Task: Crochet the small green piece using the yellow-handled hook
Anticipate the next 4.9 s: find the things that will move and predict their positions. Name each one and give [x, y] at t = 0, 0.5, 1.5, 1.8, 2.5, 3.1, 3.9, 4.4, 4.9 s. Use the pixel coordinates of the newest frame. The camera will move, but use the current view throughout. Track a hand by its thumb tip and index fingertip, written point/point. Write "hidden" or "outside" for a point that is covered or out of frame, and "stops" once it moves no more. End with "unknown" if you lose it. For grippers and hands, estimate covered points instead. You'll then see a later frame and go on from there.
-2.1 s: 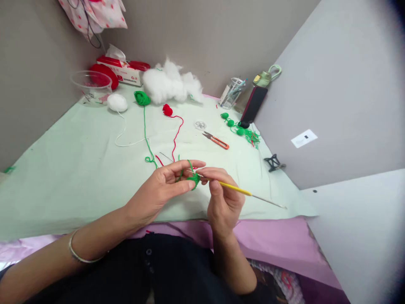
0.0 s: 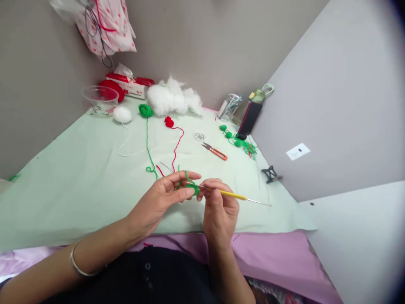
yellow-handled crochet hook: [230, 194] [224, 188] [223, 188] [224, 192] [219, 198] [224, 190] [199, 227] [221, 188] [196, 187]
small green crochet piece: [192, 189] [178, 194] [176, 195] [181, 194] [185, 192] [187, 190] [182, 185] [175, 186] [162, 199]
left hand: [198, 187]/[201, 178] [184, 186]/[189, 178] [185, 186]/[182, 186] [187, 189]/[187, 184] [189, 190]/[193, 165] [189, 192]/[194, 167] [188, 186]/[188, 162] [182, 181]/[188, 164] [168, 208]/[174, 168]
right hand: [213, 188]/[205, 186] [213, 182]/[201, 184] [214, 183]/[202, 186] [210, 186]/[198, 189] [197, 189]/[191, 186] [206, 183]/[197, 181] [187, 197]/[177, 192] [197, 179]/[186, 177] [182, 186]/[174, 185]

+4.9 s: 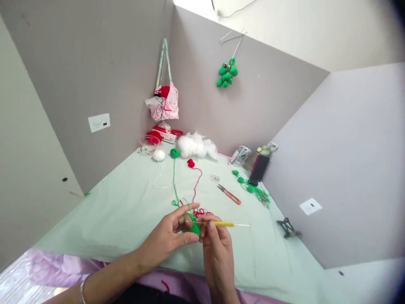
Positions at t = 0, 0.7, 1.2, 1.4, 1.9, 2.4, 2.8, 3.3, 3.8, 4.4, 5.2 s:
yellow-handled crochet hook: [220, 224] [232, 217] [222, 249] [250, 237] [239, 224] [244, 238] [210, 263] [234, 238] [233, 233] [212, 261] [246, 235]
small green crochet piece: [195, 229] [198, 213] [202, 225] [200, 217] [203, 223] [199, 223] [200, 222] [200, 223] [201, 227] [196, 224] [200, 220]
left hand: [202, 236]/[202, 205] [203, 214]/[205, 193] [210, 215]/[214, 207] [205, 213]/[210, 201] [207, 219]/[210, 205] [203, 221]/[207, 207] [210, 227]/[207, 203] [209, 224]/[208, 202] [206, 224]/[208, 207] [206, 224]/[205, 203] [204, 217]/[207, 206]
right hand: [211, 221]/[202, 219] [219, 210]/[211, 208] [211, 223]/[207, 216] [231, 223]/[226, 219] [229, 217]/[220, 218] [223, 230]/[215, 223] [204, 231]/[201, 226] [211, 225]/[206, 219] [216, 222]/[210, 220] [205, 235]/[201, 228] [227, 226]/[219, 222]

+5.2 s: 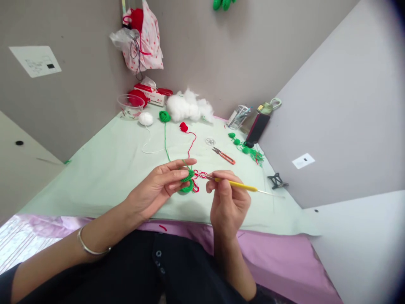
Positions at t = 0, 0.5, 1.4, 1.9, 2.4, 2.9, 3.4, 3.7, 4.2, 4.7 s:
yellow-handled crochet hook: [237, 185] [232, 178] [213, 204] [231, 184] [231, 196] [227, 188] [234, 186] [229, 179] [215, 211] [229, 191]
small green crochet piece: [189, 176] [190, 183] [188, 178] [195, 182] [187, 182] [193, 183] [190, 181] [192, 185] [186, 183] [191, 180]
left hand: [193, 173]/[197, 163] [193, 178]/[198, 165] [199, 179]/[197, 159] [198, 180]/[203, 167] [194, 182]/[197, 169] [197, 180]/[200, 165] [194, 176]/[198, 164] [194, 181]/[200, 167] [195, 182]/[195, 161] [199, 180]/[200, 163]
right hand: [218, 178]/[209, 175] [222, 175]/[211, 176] [198, 186]/[192, 177] [213, 177]/[205, 175] [207, 189]/[198, 181] [211, 182]/[201, 179] [216, 180]/[206, 177] [218, 177]/[208, 177] [197, 193]/[190, 184] [205, 183]/[198, 176]

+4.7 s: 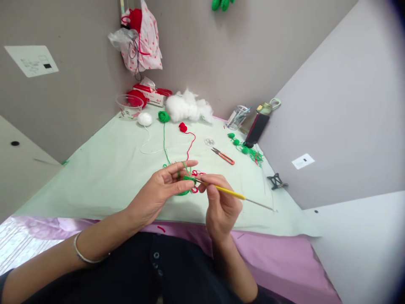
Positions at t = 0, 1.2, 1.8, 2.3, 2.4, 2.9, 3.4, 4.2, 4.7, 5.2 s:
yellow-handled crochet hook: [228, 192] [226, 179] [230, 186] [229, 179] [225, 186] [229, 181] [226, 210] [224, 200] [228, 181] [223, 206]
small green crochet piece: [189, 181] [189, 188] [192, 188] [189, 187] [190, 190] [192, 184] [187, 183] [190, 182] [192, 186] [187, 184]
left hand: [198, 181]/[199, 163] [191, 184]/[203, 171] [197, 184]/[199, 166] [197, 187]/[201, 168] [199, 190]/[201, 169] [196, 185]/[199, 169] [194, 186]/[195, 167] [195, 177]/[199, 170] [197, 186]/[201, 171] [196, 185]/[196, 166]
right hand: [204, 184]/[197, 176] [220, 177]/[209, 180] [217, 182]/[205, 181] [222, 177]/[211, 182] [213, 183]/[202, 184] [222, 178]/[211, 180] [203, 196]/[195, 188] [206, 187]/[201, 180] [219, 178]/[209, 179] [203, 194]/[196, 184]

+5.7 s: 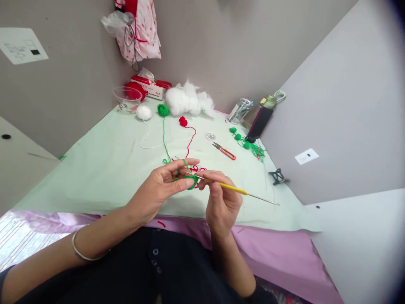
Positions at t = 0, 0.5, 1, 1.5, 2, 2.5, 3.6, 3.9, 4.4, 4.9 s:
yellow-handled crochet hook: [231, 187] [229, 183] [236, 182] [237, 181] [244, 186] [234, 177] [239, 185] [230, 183] [228, 173] [232, 175]
small green crochet piece: [191, 181] [192, 183] [187, 179] [192, 180] [187, 174] [190, 181] [189, 175] [194, 181] [189, 184] [192, 184]
left hand: [198, 180]/[201, 164] [196, 178]/[200, 164] [195, 180]/[198, 164] [196, 175]/[201, 163] [193, 170]/[198, 164] [194, 177]/[200, 165] [194, 172]/[199, 164] [198, 178]/[202, 164] [193, 179]/[201, 167] [197, 182]/[200, 166]
right hand: [210, 180]/[200, 175] [214, 178]/[205, 175] [220, 179]/[210, 176] [223, 177]/[213, 174] [220, 178]/[214, 173] [224, 175]/[214, 175] [218, 178]/[210, 173] [211, 177]/[203, 173] [222, 171]/[212, 173] [224, 173]/[213, 174]

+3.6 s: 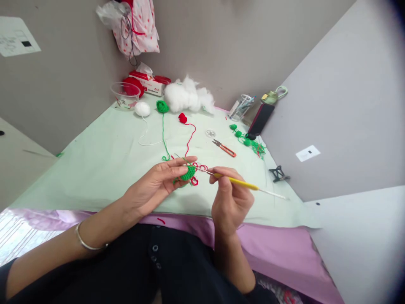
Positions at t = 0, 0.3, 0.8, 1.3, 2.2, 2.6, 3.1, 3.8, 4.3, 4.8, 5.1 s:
yellow-handled crochet hook: [239, 182] [230, 180] [228, 170] [232, 172] [238, 190] [240, 179] [225, 216] [231, 182] [236, 182] [242, 190] [244, 185]
small green crochet piece: [188, 172] [194, 178] [189, 181] [192, 181] [187, 176] [191, 180] [189, 176] [192, 182] stops
left hand: [194, 169]/[198, 162] [198, 175]/[202, 161] [192, 176]/[201, 164] [196, 179]/[200, 163] [194, 176]/[193, 156] [196, 175]/[198, 159] [196, 172]/[196, 159] [196, 175]/[202, 167] [195, 177]/[199, 169] stops
right hand: [218, 175]/[210, 170] [211, 174]/[203, 170] [222, 168]/[211, 170] [224, 170]/[213, 171] [220, 182]/[209, 177] [227, 175]/[215, 172] [205, 196]/[198, 185] [215, 177]/[206, 175] [221, 179]/[211, 178] [223, 181]/[213, 178] [229, 178]/[217, 178]

